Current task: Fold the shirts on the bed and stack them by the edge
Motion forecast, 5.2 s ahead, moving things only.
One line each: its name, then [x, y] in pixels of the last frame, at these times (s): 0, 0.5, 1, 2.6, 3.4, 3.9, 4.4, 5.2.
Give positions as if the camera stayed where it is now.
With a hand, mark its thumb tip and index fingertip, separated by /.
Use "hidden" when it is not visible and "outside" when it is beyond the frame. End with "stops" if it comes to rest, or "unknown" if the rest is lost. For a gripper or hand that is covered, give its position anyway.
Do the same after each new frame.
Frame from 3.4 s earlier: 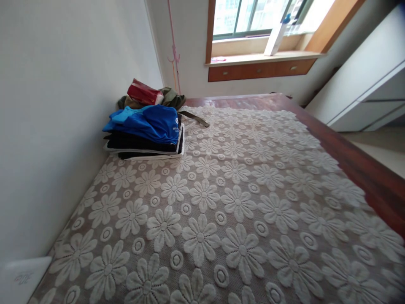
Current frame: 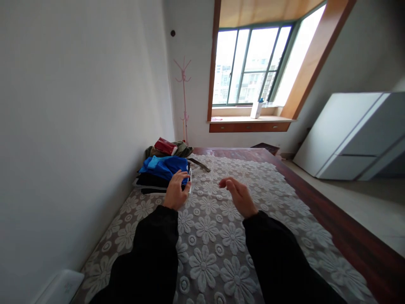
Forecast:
blue marathon T-shirt: [165, 167] [166, 167] [211, 211] [224, 228] [224, 233] [223, 230] [227, 228] [242, 276]
left hand: [188, 182]/[190, 178] [182, 180]/[184, 181] [197, 204]/[198, 199] [174, 220]/[171, 204] [174, 226]/[171, 208] [174, 226]/[169, 209] [174, 209]/[174, 201] outside/[158, 294]
right hand: [227, 182]/[221, 189] [218, 192]/[217, 198] [220, 205]/[221, 191] [280, 232]/[270, 215] [287, 241]/[276, 212] [286, 237]/[278, 208] [275, 216]/[271, 202] outside

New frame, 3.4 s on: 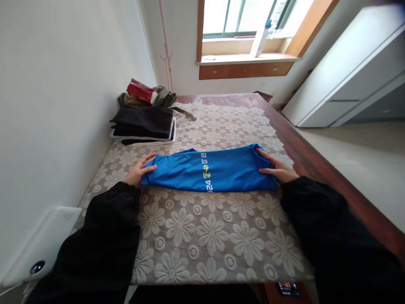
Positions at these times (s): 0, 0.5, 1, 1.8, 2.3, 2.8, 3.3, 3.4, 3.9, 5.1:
blue marathon T-shirt: [206, 171] [207, 169] [210, 169] [214, 188] [219, 205] [214, 180] [212, 179] [211, 180] [213, 181] [218, 181]
left hand: [157, 167]/[155, 155] [159, 168]/[153, 155] [159, 156]/[158, 149] [134, 214]/[141, 209] [171, 162]/[171, 160] [170, 147]/[170, 139] [179, 171]/[178, 159] [179, 171]/[178, 159] [182, 173]/[182, 162] [177, 163]/[177, 156]
right hand: [257, 169]/[254, 149] [258, 166]/[257, 146] [253, 152]/[251, 142] [314, 205]/[297, 200] [251, 163]/[254, 163] [246, 145]/[245, 137] [239, 170]/[232, 158] [239, 171]/[233, 157] [253, 172]/[248, 165] [280, 195]/[274, 193]

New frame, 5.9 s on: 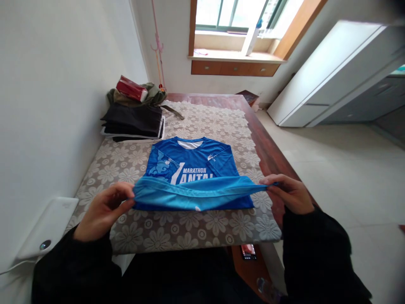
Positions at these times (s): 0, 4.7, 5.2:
blue marathon T-shirt: [195, 177] [191, 168] [191, 168]

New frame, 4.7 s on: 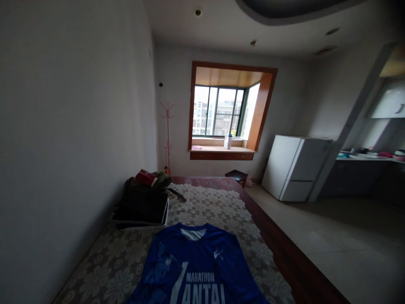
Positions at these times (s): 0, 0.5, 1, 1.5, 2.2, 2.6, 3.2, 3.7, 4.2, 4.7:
blue marathon T-shirt: [195, 270] [195, 270] [197, 302] [197, 290] [196, 287] [195, 285] [194, 287] [194, 289] [194, 281] [194, 282]

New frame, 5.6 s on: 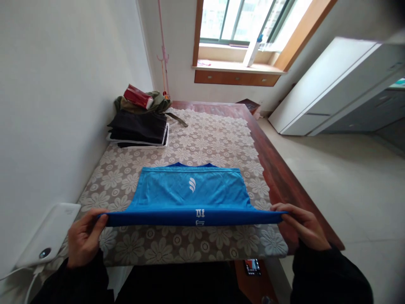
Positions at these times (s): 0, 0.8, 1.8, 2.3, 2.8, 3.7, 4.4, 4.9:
blue marathon T-shirt: [193, 197] [195, 187] [193, 186] [193, 187] [192, 187] [186, 184] [178, 181] [169, 176]
left hand: [108, 213]/[109, 215] [151, 171]/[150, 164] [189, 194]/[187, 176] [142, 194]/[136, 192] [147, 186]/[139, 177] [141, 184]/[141, 170] [130, 184]/[127, 174] [126, 166]/[121, 157]
right hand: [281, 214]/[275, 214] [237, 173]/[236, 166] [201, 189]/[200, 173] [239, 191]/[242, 186] [237, 190]/[243, 171] [232, 188]/[223, 174] [202, 181]/[200, 167] [173, 166]/[169, 167]

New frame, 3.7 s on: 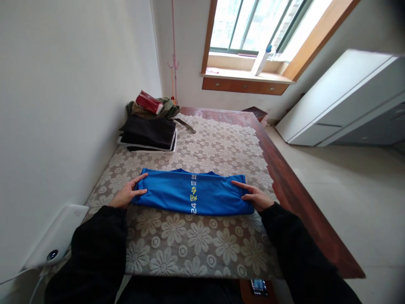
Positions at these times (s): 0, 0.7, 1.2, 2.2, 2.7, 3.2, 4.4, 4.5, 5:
blue marathon T-shirt: [193, 193] [185, 188] [177, 183] [208, 186] stops
left hand: [149, 190]/[149, 175] [138, 188]/[134, 177] [137, 171]/[131, 161] [187, 206]/[191, 207] [204, 195]/[208, 185] [204, 193]/[202, 177] stops
right hand: [241, 200]/[231, 184] [210, 190]/[207, 175] [181, 173]/[177, 173] [221, 183]/[221, 173] [214, 189]/[209, 176] [209, 188]/[206, 175] [221, 184]/[222, 171] [223, 186]/[222, 175] [227, 192]/[222, 179]

